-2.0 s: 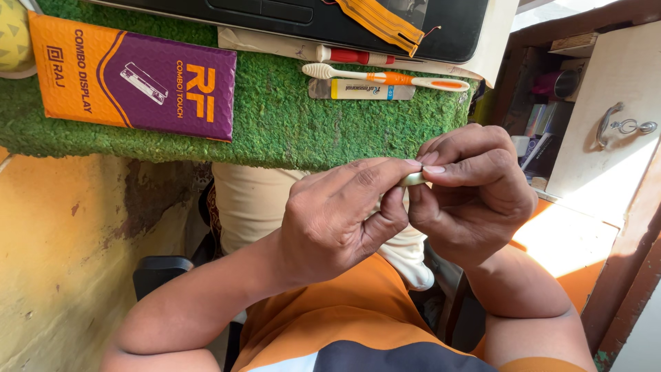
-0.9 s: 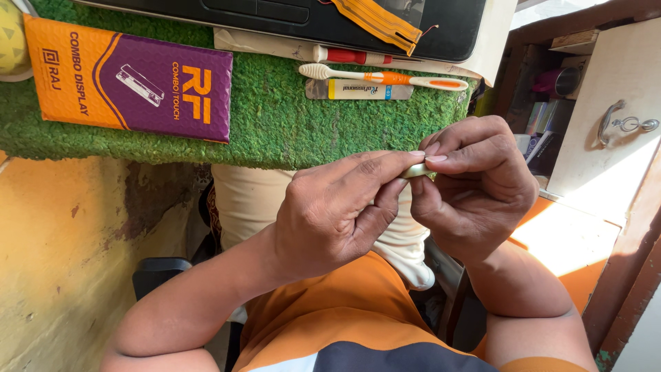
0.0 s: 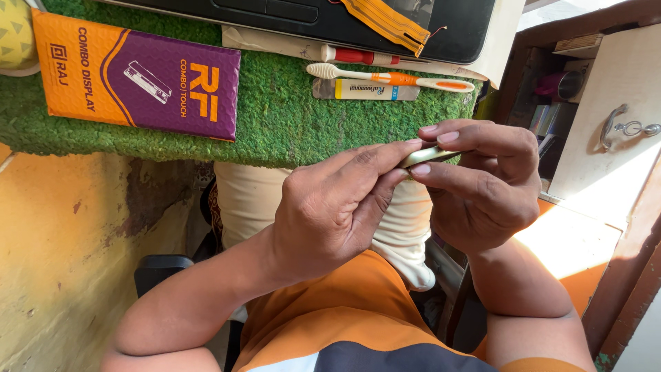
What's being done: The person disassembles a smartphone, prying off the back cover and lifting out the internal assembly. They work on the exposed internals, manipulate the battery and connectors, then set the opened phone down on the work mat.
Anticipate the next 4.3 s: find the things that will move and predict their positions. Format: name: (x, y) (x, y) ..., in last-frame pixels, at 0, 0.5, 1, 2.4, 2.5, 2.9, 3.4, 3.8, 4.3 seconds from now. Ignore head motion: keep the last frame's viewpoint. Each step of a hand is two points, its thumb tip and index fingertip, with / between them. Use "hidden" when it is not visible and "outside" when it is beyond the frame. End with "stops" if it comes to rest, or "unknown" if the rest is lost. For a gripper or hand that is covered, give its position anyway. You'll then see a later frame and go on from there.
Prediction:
opened light-green smartphone: (426, 157) (456, 165) (423, 123) (373, 183) (371, 188) (370, 197) (367, 215) (365, 222) (355, 188)
left hand: (404, 183)/(411, 153) (440, 179)/(449, 145) (399, 147)/(404, 107) (341, 197)/(340, 167) (339, 198)/(338, 170) (340, 208)/(340, 182) (340, 223)/(339, 199) (341, 231)/(339, 210) (323, 188)/(331, 160)
right hand: (422, 169)/(430, 176) (440, 154)/(450, 164) (418, 138)/(428, 148) (366, 192)/(359, 201) (366, 194)/(357, 201) (360, 203)/(353, 211) (353, 220)/(350, 226) (345, 221)/(346, 228) (379, 205)/(390, 188)

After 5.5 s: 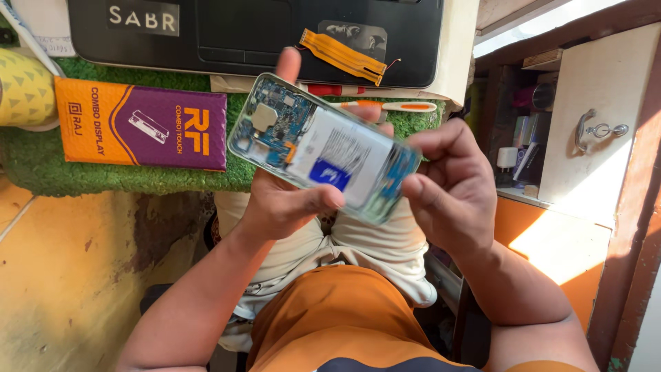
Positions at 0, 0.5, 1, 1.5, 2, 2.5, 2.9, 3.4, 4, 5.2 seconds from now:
opened light-green smartphone: (324, 148) (320, 173) (322, 179) (320, 180) (303, 173) (306, 178) (309, 181) (310, 181) (314, 184) (305, 153)
left hand: (339, 195)/(287, 61) (250, 170)/(303, 85) (250, 145)/(314, 103) (254, 142)/(313, 111) (242, 132)/(294, 90) (238, 127)/(302, 107) (238, 118)/(307, 106) (242, 116)/(309, 108) (252, 119)/(317, 120) (252, 128)/(321, 103)
right hand: (415, 176)/(422, 147) (408, 211)/(414, 182) (396, 216)/(407, 191) (397, 220)/(401, 193) (383, 216)/(390, 188) (385, 214)/(386, 204) (388, 219)/(387, 209) (388, 217)/(387, 207) (378, 239)/(383, 219) (379, 215)/(383, 210)

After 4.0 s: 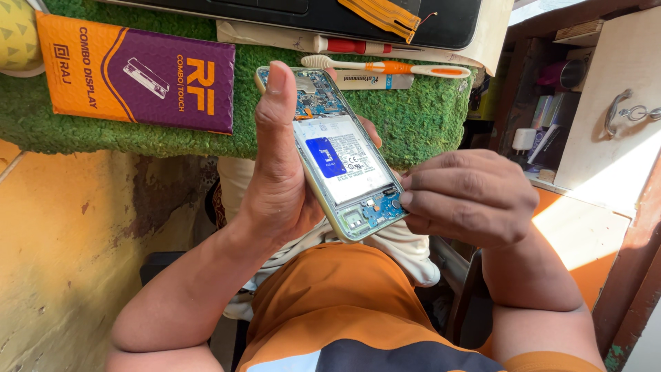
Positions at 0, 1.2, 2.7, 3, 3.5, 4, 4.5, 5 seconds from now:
opened light-green smartphone: (333, 152) (325, 116) (262, 80) (278, 82) (298, 95) (287, 97) (297, 104) (301, 106)
thin red antenna wire: (426, 19) (426, 19) (410, 37) (444, 57) (397, 82) hidden hidden hidden
left hand: (269, 69)/(339, 80) (271, 79)/(346, 59) (280, 80)/(280, 50) (295, 84)/(294, 54) (339, 106)/(330, 86) (322, 104)/(319, 86) (339, 111)/(330, 96) (345, 119)/(333, 93)
right hand: (398, 216)/(406, 195) (399, 190)/(405, 185) (466, 44)/(471, 46) (490, 50)/(489, 54) (449, 95)/(453, 95) (407, 141)/(409, 142) (423, 123)/(424, 125) (365, 166)/(381, 140)

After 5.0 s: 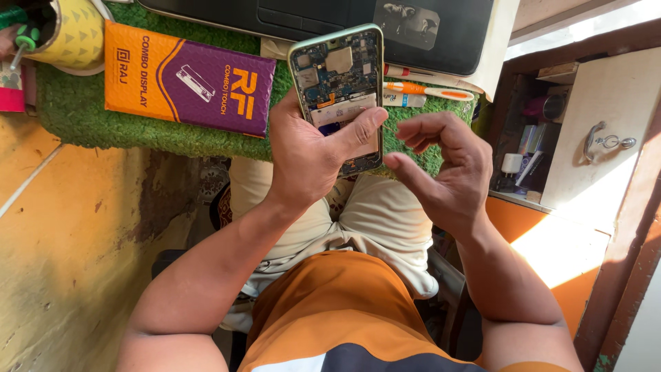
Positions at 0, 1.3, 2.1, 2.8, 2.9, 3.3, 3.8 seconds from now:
opened light-green smartphone: (339, 99) (349, 121) (349, 124) (349, 127) stops
left hand: (378, 113)/(367, 90) (373, 119)/(369, 100) (377, 120)/(375, 99) (379, 125)/(371, 110) (378, 125)/(370, 112) stops
right hand: (388, 158)/(403, 136) (393, 140)/(404, 137) (395, 147)/(405, 144) (392, 151)/(404, 148) stops

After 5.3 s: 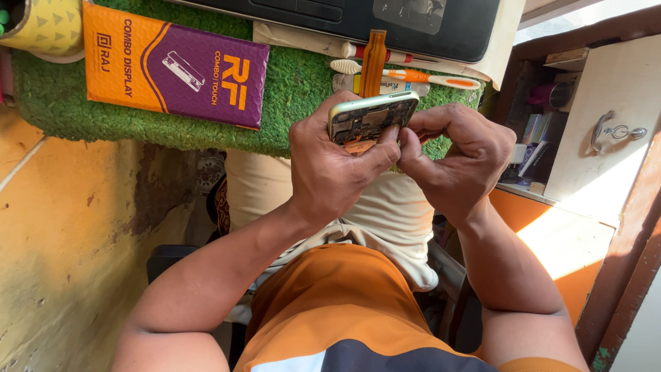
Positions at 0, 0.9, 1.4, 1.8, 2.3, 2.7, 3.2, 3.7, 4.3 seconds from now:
opened light-green smartphone: (370, 125) (388, 134) (383, 134) (380, 137) (380, 138) (374, 136) (376, 133) (367, 132) (365, 133)
thin red antenna wire: hidden (404, 159) (408, 164) (414, 171) (405, 174) (403, 172) (401, 160) stops
left hand: (398, 134)/(384, 119) (395, 144)/(382, 129) (396, 142)/(383, 132) (395, 140)/(386, 127) (395, 140)/(382, 132) (388, 136)/(377, 127) (394, 138)/(377, 130) (396, 139)/(349, 89) (395, 140)/(344, 85)
right hand: (406, 130)/(413, 125) (414, 136)/(418, 140) (414, 144)/(416, 136) (412, 142)/(415, 130) (410, 145)/(413, 132) (405, 145)/(407, 131) (410, 141)/(413, 130) (405, 144)/(408, 136) (402, 150)/(409, 140)

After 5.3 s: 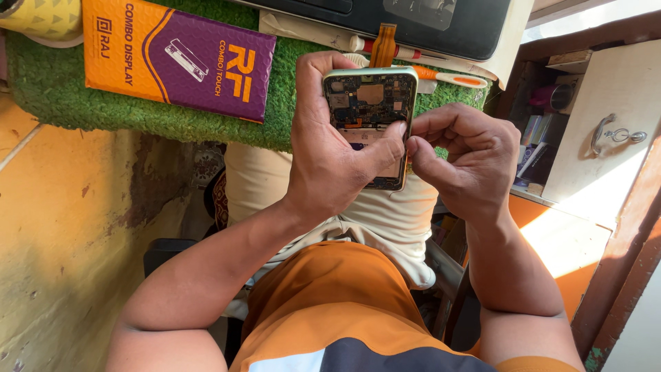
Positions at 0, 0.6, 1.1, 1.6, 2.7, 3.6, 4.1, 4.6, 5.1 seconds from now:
opened light-green smartphone: (371, 127) (370, 129) (371, 125) (369, 121) (391, 115) (377, 122) (376, 121) (369, 123) (376, 125)
thin red antenna wire: (406, 157) (407, 160) (406, 157) (404, 153) (418, 149) (405, 148) (404, 148) (400, 152) (406, 149)
left hand: (398, 130)/(352, 75) (399, 130)/(353, 78) (402, 131)/(351, 71) (401, 135)/(351, 66) (412, 129)/(361, 31) (405, 118)/(363, 71) (405, 116)/(364, 71) (400, 116)/(358, 80) (403, 118)/(363, 83)
right hand: (412, 138)/(413, 129) (411, 144)/(414, 136) (413, 138)/(415, 128) (412, 134)/(412, 124) (427, 120)/(432, 118) (412, 138)/(417, 127) (409, 136)/(415, 128) (407, 135)/(413, 126) (416, 126)/(418, 130)

